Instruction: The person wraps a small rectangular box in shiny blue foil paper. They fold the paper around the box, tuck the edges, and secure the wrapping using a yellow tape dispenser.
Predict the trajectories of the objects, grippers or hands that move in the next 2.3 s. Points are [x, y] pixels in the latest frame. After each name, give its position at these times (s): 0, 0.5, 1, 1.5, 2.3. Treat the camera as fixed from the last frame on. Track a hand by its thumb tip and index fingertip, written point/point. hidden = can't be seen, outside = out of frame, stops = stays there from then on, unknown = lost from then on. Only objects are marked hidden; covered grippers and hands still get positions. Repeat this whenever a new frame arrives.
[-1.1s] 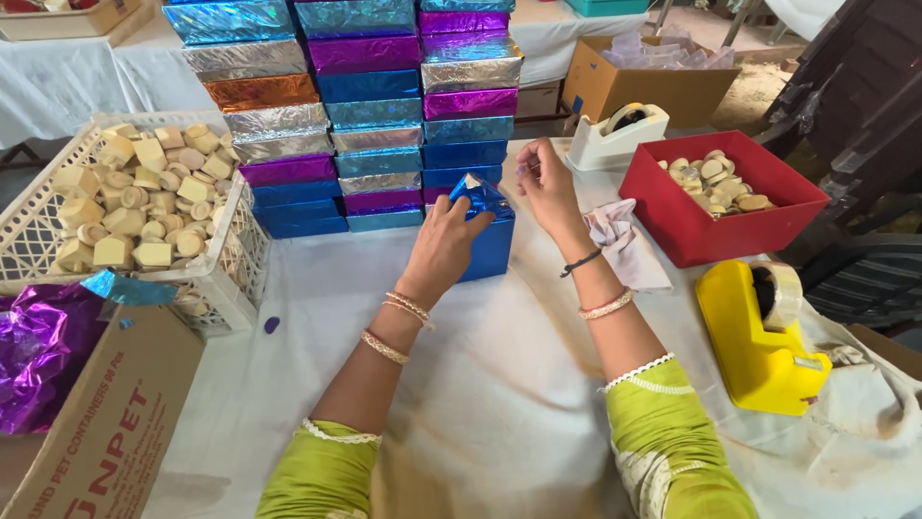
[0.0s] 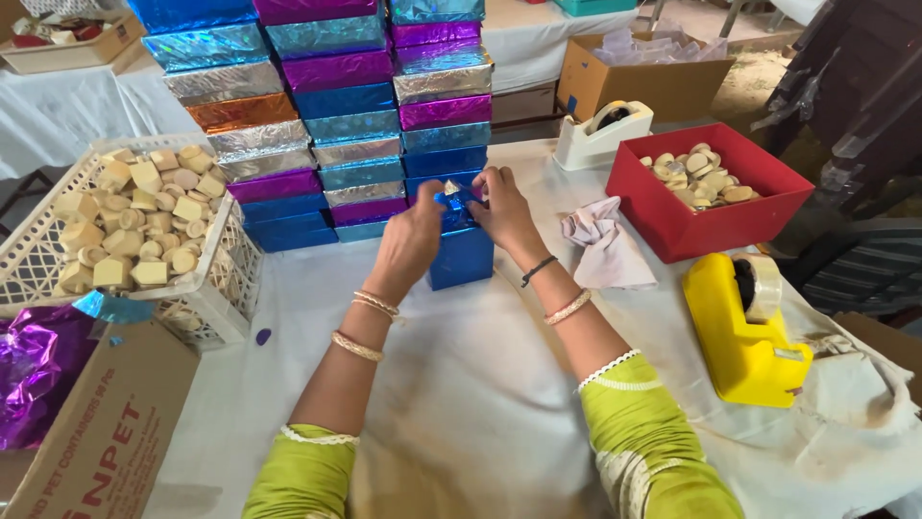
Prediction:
left hand: [438, 212]/[438, 189] [426, 200]/[421, 176] [426, 201]/[434, 195] [437, 208]/[433, 191] [436, 225]/[441, 220]
right hand: [469, 204]/[478, 183] [468, 194]/[462, 184] [469, 195]/[459, 191] [463, 206]/[465, 190] [465, 213]/[468, 212]

